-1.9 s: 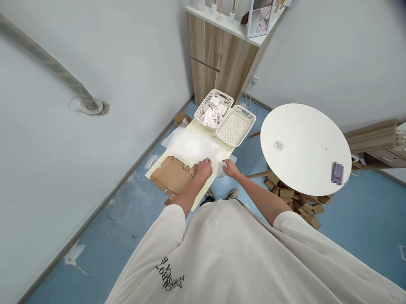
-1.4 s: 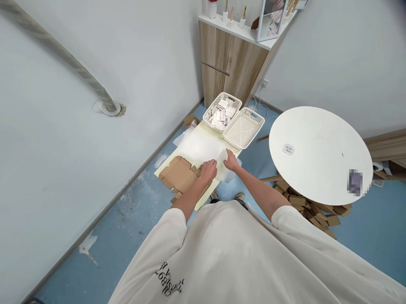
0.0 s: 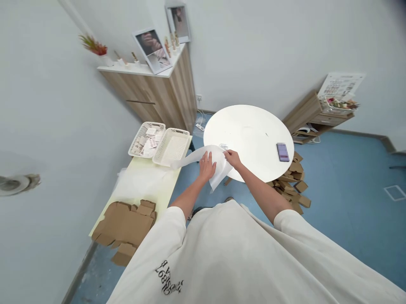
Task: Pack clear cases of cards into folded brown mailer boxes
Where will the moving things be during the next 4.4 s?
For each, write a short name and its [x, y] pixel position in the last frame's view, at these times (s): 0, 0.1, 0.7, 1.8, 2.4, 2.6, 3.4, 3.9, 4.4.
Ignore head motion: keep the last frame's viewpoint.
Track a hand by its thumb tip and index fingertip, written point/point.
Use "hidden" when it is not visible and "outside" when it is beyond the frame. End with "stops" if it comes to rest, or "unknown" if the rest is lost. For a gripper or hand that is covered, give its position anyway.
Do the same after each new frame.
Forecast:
white foam wrapping sheet: [202, 155] [209, 154] [239, 154] [250, 144] [246, 143] stops
clear case of cards: [224, 147] [224, 147] [224, 147] [224, 147] [224, 147] [224, 147] [245, 151] [248, 149] [251, 152]
left hand: [215, 163]/[212, 152] [221, 161]/[218, 151] [237, 158]/[238, 153] [251, 152]/[251, 148] [240, 146]/[242, 138] [237, 146]/[238, 138] [244, 155]/[244, 147] [246, 154]/[248, 147] [250, 157]/[251, 150]
right hand: [225, 152]/[224, 155] [232, 152]/[231, 155] [257, 151]/[255, 153] [256, 157]/[252, 150] [251, 161]/[249, 151] [247, 162]/[247, 150] [252, 157]/[252, 151] [257, 161]/[254, 157] [256, 168]/[254, 164]

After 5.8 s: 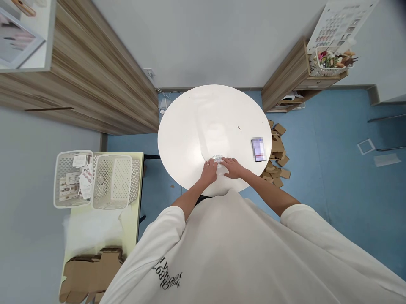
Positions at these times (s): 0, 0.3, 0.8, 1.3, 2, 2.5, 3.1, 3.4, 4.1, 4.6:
left hand: [214, 174]/[218, 165] [212, 172]/[214, 168] [207, 173]/[210, 169] [204, 172]/[210, 171] [203, 169]/[207, 166] [200, 159]/[203, 154] [214, 165]/[221, 159] [215, 169]/[218, 163] [213, 162]/[212, 161] [214, 159]/[214, 150]
right hand: [225, 175]/[220, 164] [223, 179]/[221, 168] [227, 169]/[224, 169] [225, 170]/[223, 169] [225, 170]/[223, 171] [227, 160]/[228, 162] [228, 160]/[228, 154] [222, 171]/[218, 163] [219, 162]/[217, 161] [218, 156]/[218, 150]

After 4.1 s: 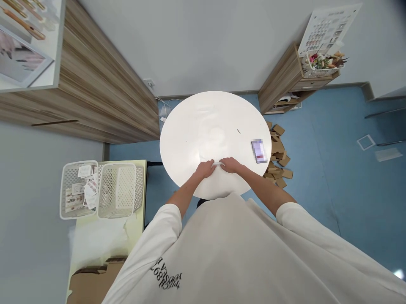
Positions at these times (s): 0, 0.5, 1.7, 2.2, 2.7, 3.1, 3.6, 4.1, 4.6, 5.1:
white foam wrapping sheet: [211, 148] [213, 144] [213, 147] [212, 150] [211, 150] [212, 152] [212, 156] [215, 156] [213, 157] [211, 154]
left hand: [215, 166]/[214, 165] [215, 163]/[215, 154] [213, 165]/[216, 155] [213, 171]/[215, 159] [212, 166]/[215, 159] [211, 168]/[213, 154] [213, 168]/[212, 165] [211, 165]/[212, 154] [213, 166]/[212, 155] [212, 164]/[218, 157]
right hand: [221, 166]/[219, 164] [219, 159]/[219, 154] [221, 159]/[220, 156] [220, 169]/[217, 160] [218, 164]/[217, 158] [221, 163]/[220, 154] [217, 169]/[217, 162] [225, 162]/[228, 153] [221, 161]/[226, 159] [221, 161]/[223, 161]

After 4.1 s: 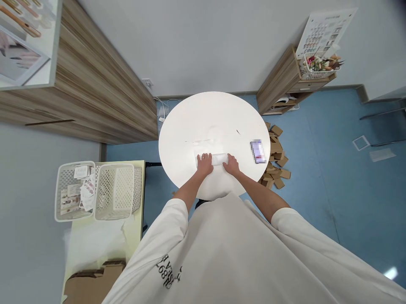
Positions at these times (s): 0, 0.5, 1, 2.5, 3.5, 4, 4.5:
white foam wrapping sheet: [214, 156] [212, 157] [210, 155] [205, 155] [211, 150] stops
left hand: [210, 165]/[211, 154] [213, 166]/[211, 156] [211, 164]/[217, 157] [201, 164]/[197, 162] [212, 164]/[212, 158] [211, 167]/[212, 157] [208, 168]/[214, 161]
right hand: [224, 163]/[227, 154] [220, 161]/[225, 159] [220, 161]/[223, 161] [215, 163]/[212, 159] [219, 168]/[213, 162] stops

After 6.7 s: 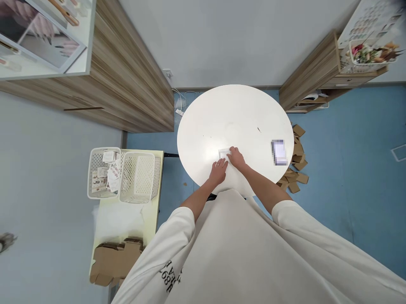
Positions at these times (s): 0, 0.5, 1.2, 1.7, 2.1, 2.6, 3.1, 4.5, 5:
white foam wrapping sheet: [225, 155] [224, 155] [195, 152] stops
left hand: [223, 172]/[228, 162] [220, 173]/[226, 160] [193, 166]/[196, 154] [194, 167]/[197, 155] [199, 191]/[199, 179] [184, 233]/[178, 222] [139, 276]/[132, 272] [136, 288]/[130, 282] [135, 288]/[134, 278]
right hand: [229, 154]/[229, 151] [229, 159]/[229, 155] [201, 160]/[198, 150] [212, 165]/[209, 158] [214, 185]/[210, 179] [194, 218]/[190, 212] [149, 260]/[144, 256] [141, 273]/[133, 261] [140, 264]/[134, 257]

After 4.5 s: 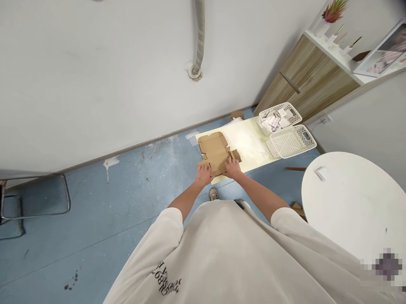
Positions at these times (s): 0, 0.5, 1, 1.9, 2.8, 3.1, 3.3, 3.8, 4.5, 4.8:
flat brown cardboard mailer box: [216, 154] [216, 153] [215, 149] [293, 144] [366, 223] [359, 213] [360, 209] [353, 205] [354, 205] [351, 204]
left hand: [214, 176]/[210, 169] [210, 175]/[212, 170] [210, 170]/[212, 167] [281, 158]/[288, 143] [350, 223]/[364, 223] [342, 211]/[355, 214] [346, 205]/[359, 209] [338, 205]/[343, 205] [341, 211]/[343, 208] [339, 209]/[342, 208]
right hand: [221, 174]/[224, 164] [225, 171]/[225, 162] [230, 163]/[225, 157] [307, 156]/[302, 147] [368, 245]/[371, 233] [360, 235]/[359, 225] [363, 229]/[363, 219] [348, 224]/[345, 218] [361, 220]/[356, 217] [367, 215]/[365, 213]

